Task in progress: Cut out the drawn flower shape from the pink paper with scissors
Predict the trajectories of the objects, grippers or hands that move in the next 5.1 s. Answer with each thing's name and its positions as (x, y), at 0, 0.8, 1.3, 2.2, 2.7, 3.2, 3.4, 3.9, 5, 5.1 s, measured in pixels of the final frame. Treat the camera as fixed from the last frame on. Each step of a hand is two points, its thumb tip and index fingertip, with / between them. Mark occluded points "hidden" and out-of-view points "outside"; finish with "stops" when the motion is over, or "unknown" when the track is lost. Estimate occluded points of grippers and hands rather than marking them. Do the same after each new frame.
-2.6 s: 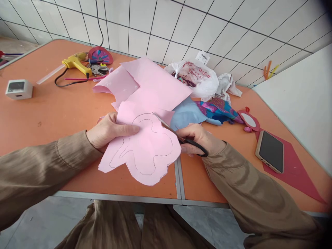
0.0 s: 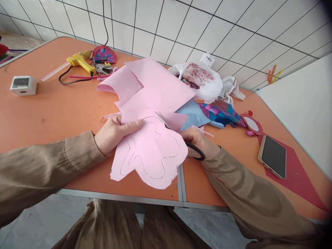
pink paper with drawn flower outline: (150, 147) (151, 146) (150, 147) (149, 149) (148, 149) (148, 150) (148, 150) (147, 150) (140, 153) (139, 154)
left hand: (148, 119)/(146, 123) (148, 119)/(147, 123) (148, 121)/(146, 124) (147, 122)/(146, 128) (148, 122)/(146, 128) (149, 123)/(143, 130) (149, 122)/(144, 129) (149, 122)/(145, 129) (147, 125)/(146, 129) (147, 127)/(145, 130)

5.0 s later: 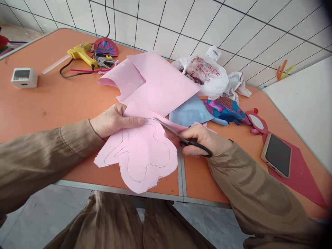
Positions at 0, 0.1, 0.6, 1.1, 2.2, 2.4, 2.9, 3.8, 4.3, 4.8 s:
pink paper with drawn flower outline: (141, 148) (140, 148) (139, 148) (144, 137) (139, 134) (139, 135) (138, 136) (136, 137) (143, 118) (148, 105)
black-handled scissors: (182, 139) (182, 139) (182, 140) (182, 135) (181, 134) (181, 134) (181, 134) (182, 137) (184, 128) (188, 122)
left hand: (149, 119)/(147, 124) (149, 121)/(147, 125) (147, 123)/(145, 125) (144, 112)/(144, 120) (145, 120)/(141, 121) (145, 120)/(141, 122) (145, 120)/(141, 122) (142, 121)/(139, 124) (139, 110)/(143, 112) (129, 96)/(146, 102)
right hand: (177, 152)/(185, 150) (177, 153)/(184, 151) (177, 153)/(185, 151) (175, 149)/(178, 146) (176, 149)/(177, 145) (176, 149)/(177, 146) (175, 149)/(178, 146) (175, 149)/(177, 147) (173, 139)/(176, 138) (176, 129)/(175, 131)

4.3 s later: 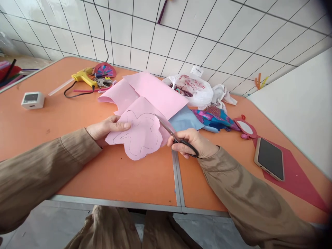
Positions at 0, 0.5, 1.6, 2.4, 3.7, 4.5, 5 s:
pink paper with drawn flower outline: (138, 131) (142, 119) (136, 121) (135, 135) (136, 152) stops
black-handled scissors: (177, 138) (180, 132) (175, 135) (174, 140) (175, 148) stops
left hand: (134, 124)/(139, 126) (125, 113)/(141, 117) (132, 113)/(129, 112) (132, 126)/(133, 128) (139, 139)/(137, 143) (138, 141)/(134, 145) (138, 141)/(135, 145)
right hand: (167, 149)/(171, 148) (169, 139)/(170, 141) (164, 142)/(166, 143) (167, 150)/(167, 150) (177, 161)/(169, 156) (174, 163)/(171, 156) (173, 162)/(171, 156)

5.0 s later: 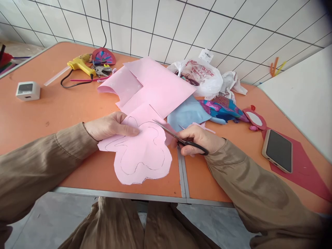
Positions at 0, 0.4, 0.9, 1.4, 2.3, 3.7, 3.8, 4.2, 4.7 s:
pink paper with drawn flower outline: (139, 147) (139, 147) (139, 146) (138, 147) (135, 149) (136, 151) stops
left hand: (142, 134)/(139, 138) (142, 135)/(140, 137) (142, 134)/(139, 136) (142, 134)/(141, 137) (140, 137)/(138, 139) (138, 138)/(136, 141) (138, 138)/(136, 141) (139, 139)/(139, 141) (140, 141)/(136, 143)
right hand: (179, 155)/(175, 148) (179, 153)/(174, 149) (177, 153)/(174, 149) (177, 153)/(174, 149) (177, 155)/(176, 151) (176, 158)/(178, 153) (176, 158)/(178, 153) (178, 161)/(178, 154) (180, 164)/(175, 155)

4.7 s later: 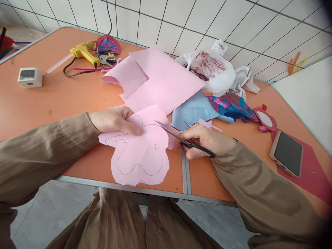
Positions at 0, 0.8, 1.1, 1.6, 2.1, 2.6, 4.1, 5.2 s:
pink paper with drawn flower outline: (139, 146) (138, 150) (136, 151) (136, 150) (136, 150) (134, 154) (148, 107) (143, 114)
black-handled scissors: (184, 141) (182, 142) (182, 143) (181, 143) (181, 142) (181, 144) (189, 124) (187, 129)
left hand: (145, 134)/(140, 137) (144, 137)/(139, 140) (144, 138)/(138, 140) (144, 138)/(138, 141) (143, 138)/(138, 140) (145, 140)/(138, 142) (126, 75)/(146, 99) (145, 107)/(144, 102)
right hand: (185, 161)/(180, 151) (180, 160)/(175, 151) (179, 160)/(176, 152) (177, 159)/(176, 152) (178, 158)/(174, 152) (177, 159)/(177, 154) (177, 132)/(179, 133) (182, 143)/(178, 138)

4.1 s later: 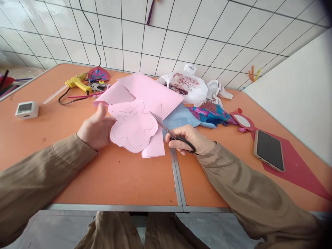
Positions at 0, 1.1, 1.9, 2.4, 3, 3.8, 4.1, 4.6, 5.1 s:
pink paper with drawn flower outline: (134, 126) (131, 133) (131, 134) (130, 134) (131, 134) (131, 134) (130, 134) (129, 134) (127, 135)
black-handled scissors: (173, 136) (171, 141) (171, 141) (170, 140) (171, 141) (171, 141) (171, 140) (172, 142) (172, 144)
left hand: (112, 103)/(132, 119) (131, 126)/(130, 121) (133, 128)/(131, 124) (131, 126)/(131, 122) (131, 127)/(131, 123) (131, 127)/(132, 124) (131, 127)/(131, 126) stops
right hand: (164, 145)/(167, 145) (167, 155)/(167, 150) (164, 156)/(167, 151) (164, 154)/(167, 151) (164, 154)/(168, 151) (164, 153)/(168, 151) (164, 153)/(169, 151) (165, 155)/(169, 152) (166, 157)/(170, 154)

